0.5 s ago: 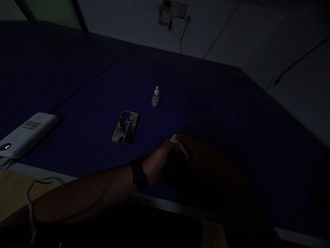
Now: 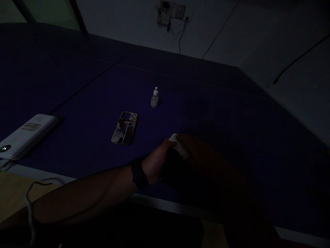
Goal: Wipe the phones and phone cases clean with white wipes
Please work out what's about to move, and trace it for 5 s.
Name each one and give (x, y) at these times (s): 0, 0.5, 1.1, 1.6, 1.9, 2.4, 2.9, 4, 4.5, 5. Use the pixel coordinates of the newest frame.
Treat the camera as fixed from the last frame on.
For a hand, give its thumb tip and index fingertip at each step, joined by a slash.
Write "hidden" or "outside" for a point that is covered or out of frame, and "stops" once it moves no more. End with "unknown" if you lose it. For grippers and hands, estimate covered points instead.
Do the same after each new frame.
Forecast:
black smartphone: (173, 163) (172, 161) (170, 158) (170, 154) (169, 153) (169, 151) (168, 148) (170, 148) (170, 148) (173, 149)
white wipe: hidden hidden (176, 145) (182, 141) (180, 145) (186, 143) (177, 145) (215, 128) (220, 126) (194, 133)
left hand: (177, 141)/(187, 143) (176, 140)/(185, 142) (170, 134)/(180, 140) (166, 131)/(180, 136) (165, 130)/(179, 135) (164, 128)/(178, 132) (162, 126)/(176, 131) (159, 124)/(173, 123) (160, 125)/(174, 123) (164, 129)/(178, 124)

